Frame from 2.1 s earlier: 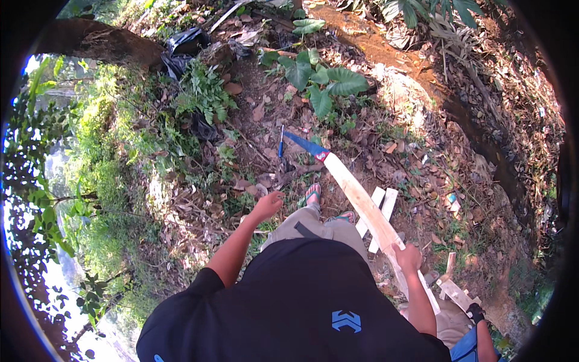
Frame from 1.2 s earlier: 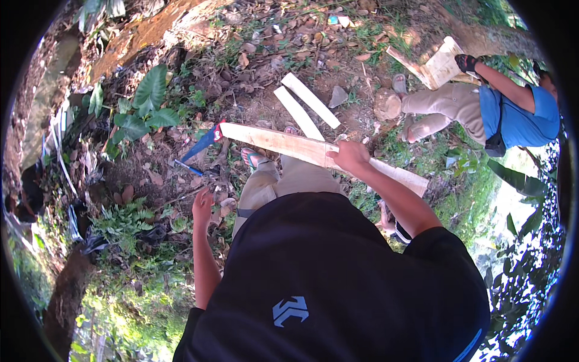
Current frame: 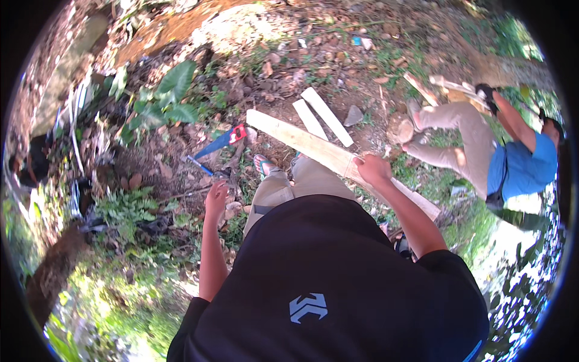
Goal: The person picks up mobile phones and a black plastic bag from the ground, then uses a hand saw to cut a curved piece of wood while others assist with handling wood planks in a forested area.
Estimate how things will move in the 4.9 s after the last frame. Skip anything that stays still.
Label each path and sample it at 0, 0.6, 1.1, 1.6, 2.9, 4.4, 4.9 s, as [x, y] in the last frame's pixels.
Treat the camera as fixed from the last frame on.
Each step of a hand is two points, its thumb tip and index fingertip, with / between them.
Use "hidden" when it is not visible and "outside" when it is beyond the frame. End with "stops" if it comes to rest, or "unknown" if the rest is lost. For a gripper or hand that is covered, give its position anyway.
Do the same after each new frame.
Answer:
long wooden plank: [337, 159] [336, 132] [352, 145] [347, 170] [314, 147] [299, 143] [299, 143]
gray stone: [353, 116] [353, 116] [353, 116] [353, 116] [353, 116] [353, 117] [314, 116]
left hand: [226, 187]/[224, 180] [226, 218]/[222, 211] [233, 220]/[231, 214] [228, 205]/[227, 199] [285, 151]/[284, 148] [281, 167]/[279, 165] [278, 184]/[277, 181]
right hand: [356, 159]/[367, 164] [350, 131]/[365, 124] [362, 147]/[378, 145] [361, 174]/[376, 172] [345, 139]/[352, 139] [351, 117]/[353, 119] [314, 122]/[324, 112]

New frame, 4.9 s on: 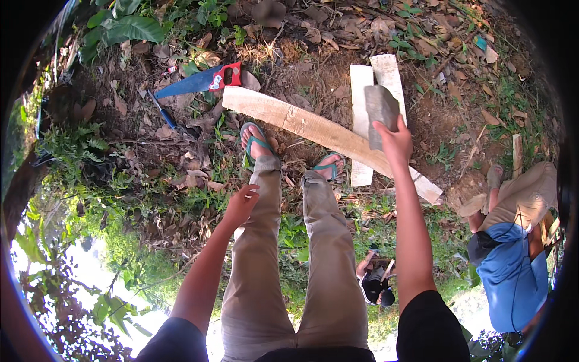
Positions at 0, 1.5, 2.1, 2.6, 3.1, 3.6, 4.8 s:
long wooden plank: [330, 135] [330, 135] [331, 135] [329, 100] [303, 79] [300, 77] [292, 74]
gray stone: [381, 112] [282, 67] stops
left hand: [256, 196]/[257, 187] [264, 163]/[266, 155] [273, 154]/[274, 145] [268, 145]/[272, 141] [252, 120]/[254, 115] [256, 126]/[252, 115] [230, 166]/[230, 157]
right hand: [375, 123]/[401, 114] [353, 120]/[381, 108] [334, 140]/[326, 114] [328, 102]/[305, 74] [285, 90]/[254, 84] [276, 94]/[252, 91] [295, 128]/[281, 111]

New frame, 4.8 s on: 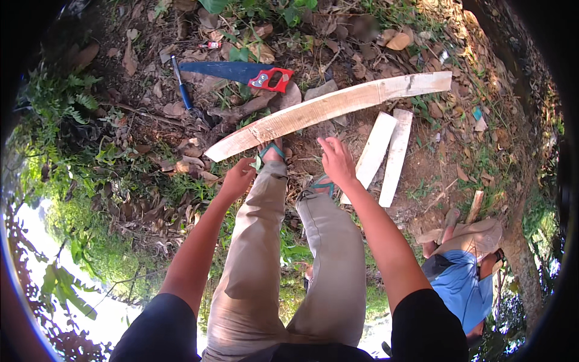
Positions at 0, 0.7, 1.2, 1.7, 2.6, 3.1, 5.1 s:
hand saw with red handle: [239, 72] [247, 73] [250, 70] [250, 70] [250, 70] [250, 70] [489, 195]
short pale wooden plank: [373, 152] [373, 152] [375, 154] [418, 198] [454, 190] stops
short pale wooden plank: [396, 157] [396, 157] [396, 157] [396, 157] [399, 163] [420, 187] [420, 187]
left hand: [253, 172]/[252, 161] [234, 189]/[235, 182] [240, 164]/[241, 157] [253, 158]/[254, 150] [258, 162]/[258, 155] [258, 162]/[257, 154] [353, 274]/[345, 286]
right hand: [326, 154]/[320, 136] [287, 85]/[282, 82] [358, 163]/[386, 154] [404, 202]/[426, 196] [382, 188]/[399, 183] [382, 172]/[391, 169] [459, 247]/[471, 227]

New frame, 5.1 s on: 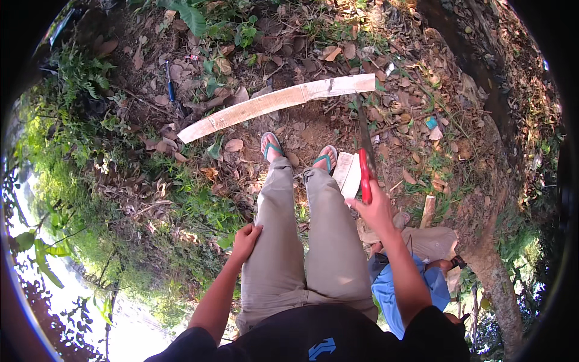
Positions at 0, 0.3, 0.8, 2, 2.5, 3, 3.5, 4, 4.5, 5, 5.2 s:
hand saw with red handle: [365, 149] [357, 205] [386, 219] [291, 82] [305, 84] [301, 74] [291, 81] [288, 72] [248, 82] [245, 95] [241, 97]
short pale wooden plank: [353, 176] [353, 176] [353, 176] [353, 176] [353, 176] [353, 176] [353, 176] [354, 185] [351, 186] [342, 151] [331, 141]
left hand: [260, 226]/[255, 238] [264, 234]/[255, 244] [260, 257]/[256, 267] [293, 105]/[301, 109] [308, 116]/[316, 116] [307, 109]/[313, 108] [289, 106]/[295, 108] [285, 92]/[289, 94] [252, 107]/[253, 109] [250, 121]/[252, 122] [245, 125]/[248, 127]
right hand: [347, 203]/[364, 189] [344, 258]/[359, 251] [382, 262]/[385, 263] [351, 167]/[356, 168] [374, 240]/[383, 246] [372, 263]/[383, 267] [331, 246]/[342, 254] [354, 174]/[364, 171] [348, 181]/[359, 179] [341, 140]/[344, 136] [317, 127]/[316, 119]

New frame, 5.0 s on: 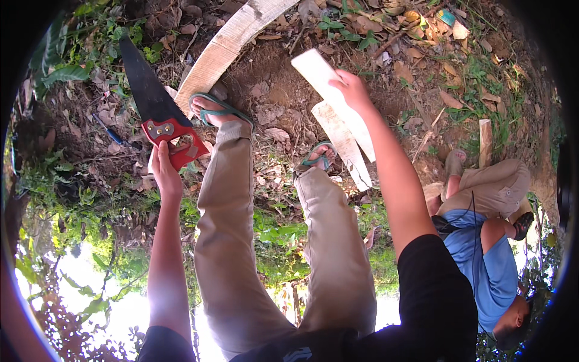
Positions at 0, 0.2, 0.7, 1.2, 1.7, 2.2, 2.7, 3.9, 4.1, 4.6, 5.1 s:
hand saw with red handle: [156, 104] [154, 110] [160, 109] [154, 106] [160, 103] [170, 103] [170, 96] [130, 103] [117, 90] [115, 91] [122, 85]
short pale wooden plank: [337, 98] [313, 90] [316, 105] [319, 81] [305, 100] [299, 104] stops
short pale wooden plank: [343, 145] [343, 145] [343, 145] [343, 145] [343, 145] [352, 142] [355, 147] [321, 117] [355, 91] stops
left hand: [160, 141]/[170, 136] [162, 148]/[171, 145] [165, 146]/[176, 145] [160, 145]/[169, 142] [166, 141]/[175, 139] [172, 140]/[180, 139] [173, 138]/[180, 133] [133, 138]/[141, 134] [121, 125]/[128, 122] [124, 120]/[129, 114] [130, 115]/[137, 108]
right hand: [328, 80]/[332, 73] [283, 80]/[278, 70] [297, 109]/[266, 104] [304, 97]/[281, 105] [281, 137]/[263, 136] [327, 139]/[343, 117] [317, 159]/[303, 146] [310, 112]/[295, 101] [311, 99]/[304, 88] [309, 96]/[297, 90] [309, 91]/[295, 84]

